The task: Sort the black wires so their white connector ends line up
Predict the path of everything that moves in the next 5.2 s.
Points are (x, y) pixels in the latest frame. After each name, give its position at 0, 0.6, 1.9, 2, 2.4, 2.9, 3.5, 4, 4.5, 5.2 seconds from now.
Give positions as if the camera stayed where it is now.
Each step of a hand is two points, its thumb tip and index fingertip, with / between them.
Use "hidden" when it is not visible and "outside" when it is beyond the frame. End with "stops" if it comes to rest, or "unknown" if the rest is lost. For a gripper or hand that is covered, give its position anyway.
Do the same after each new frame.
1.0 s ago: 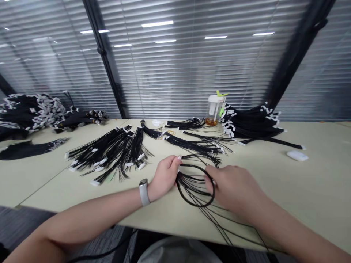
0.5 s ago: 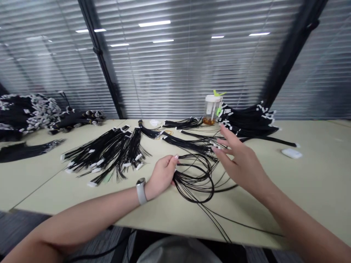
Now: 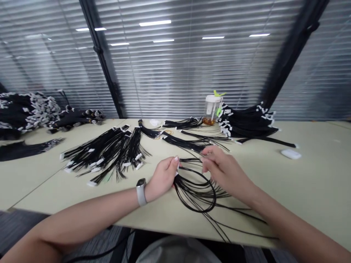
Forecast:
looped black wire bundle with white connectors: (195, 186) (196, 192) (196, 195) (196, 193) (188, 174) (188, 177) (190, 177) (193, 184) (191, 180) (192, 183)
left hand: (178, 157)/(179, 170) (180, 160)/(182, 173) (183, 163)/(181, 177) (183, 162)/(180, 176) (171, 150)/(175, 161) (172, 151)/(174, 163) (171, 152)/(174, 164) (173, 153)/(178, 163) (173, 153)/(176, 163) (177, 155)/(177, 168)
right hand: (205, 158)/(201, 152) (196, 165)/(199, 175) (193, 169)/(193, 177) (194, 169)/(195, 174) (203, 167)/(217, 178) (199, 173)/(214, 194) (197, 177)/(204, 189) (190, 183)/(190, 187) (207, 173)/(207, 181) (209, 155)/(206, 148)

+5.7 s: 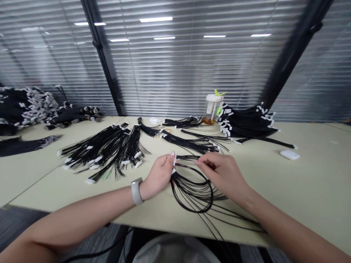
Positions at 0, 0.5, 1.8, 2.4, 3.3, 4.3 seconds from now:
looped black wire bundle with white connectors: (192, 186) (193, 187) (187, 171) (191, 178) (194, 180) (195, 193)
left hand: (177, 155)/(176, 168) (177, 155)/(175, 169) (170, 146)/(168, 161) (173, 149)/(176, 162) (175, 151)/(177, 164) (180, 159)/(181, 173)
right hand: (199, 161)/(199, 169) (198, 163)/(196, 169) (207, 168)/(218, 180) (183, 179)/(193, 190) (224, 159)/(222, 162) (197, 169)/(196, 177)

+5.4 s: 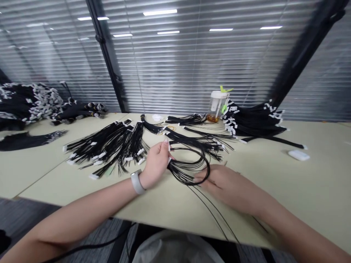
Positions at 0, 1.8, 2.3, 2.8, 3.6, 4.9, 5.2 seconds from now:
looped black wire bundle with white connectors: (189, 167) (193, 175) (192, 171) (191, 169) (196, 189) (195, 200) (195, 201)
left hand: (168, 140)/(172, 156) (176, 146)/(178, 161) (173, 143)/(175, 160) (173, 142)/(174, 159) (179, 150)/(180, 171) (188, 159)/(183, 178) (188, 160)/(184, 180)

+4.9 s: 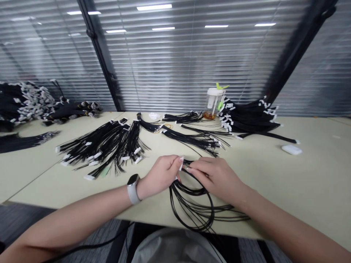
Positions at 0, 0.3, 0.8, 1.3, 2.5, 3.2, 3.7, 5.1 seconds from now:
looped black wire bundle with white connectors: (192, 197) (192, 198) (191, 172) (190, 173) (194, 188) (195, 192) (195, 193) (188, 170)
left hand: (184, 157)/(181, 176) (185, 158)/(181, 178) (175, 145)/(175, 163) (171, 143)/(174, 160) (181, 152)/(181, 171) (183, 156)/(181, 175) (184, 157)/(182, 175) (169, 142)/(173, 154)
right hand: (192, 169)/(195, 177) (190, 170)/(195, 178) (198, 161)/(202, 153) (189, 179)/(201, 190) (193, 163)/(198, 171) (192, 165)/(196, 175) (192, 164)/(198, 175) (192, 175)/(202, 188)

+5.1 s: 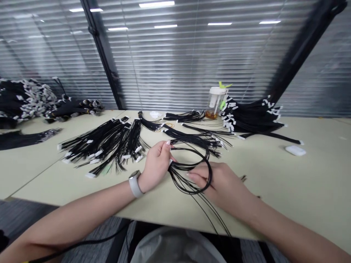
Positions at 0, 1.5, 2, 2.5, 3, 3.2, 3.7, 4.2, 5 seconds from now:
looped black wire bundle with white connectors: (189, 169) (192, 173) (194, 185) (193, 188) (193, 188) (193, 188) (193, 189) (193, 191) (189, 170)
left hand: (170, 141)/(174, 153) (175, 146)/(176, 161) (180, 150)/(180, 168) (181, 152)/(181, 170) (181, 151)/(181, 170) (182, 151)/(181, 173) (182, 151)/(180, 172) (183, 153)/(180, 174) (172, 142)/(173, 160)
right hand: (193, 175)/(203, 189) (221, 147)/(213, 135) (201, 160)/(198, 162) (200, 164)/(198, 168) (200, 166)/(197, 170) (199, 165)/(196, 171) (200, 164)/(197, 168) (197, 167)/(196, 173) (188, 181)/(201, 192)

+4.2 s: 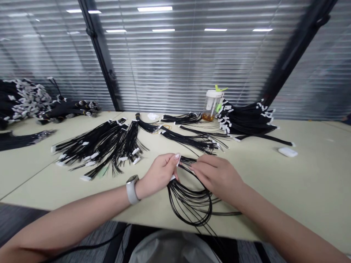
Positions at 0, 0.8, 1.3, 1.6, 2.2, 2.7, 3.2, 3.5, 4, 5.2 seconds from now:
looped black wire bundle with white connectors: (190, 193) (187, 172) (189, 175) (189, 177) (190, 171) (190, 180) (194, 195) (193, 195) (194, 195) (190, 176)
left hand: (180, 154)/(178, 176) (169, 143)/(171, 161) (172, 146)/(172, 164) (173, 147)/(173, 164) (171, 146)/(171, 164) (175, 149)/(174, 168) (180, 158)/(179, 177) (181, 159)/(179, 176) (182, 159)/(180, 176) (173, 148)/(173, 167)
right hand: (194, 168)/(193, 174) (186, 183)/(198, 194) (189, 180)/(189, 185) (188, 182)/(191, 189) (219, 156)/(218, 158) (208, 156)/(204, 158) (193, 167)/(197, 177) (193, 166)/(195, 176) (192, 166)/(193, 173) (202, 156)/(207, 157)

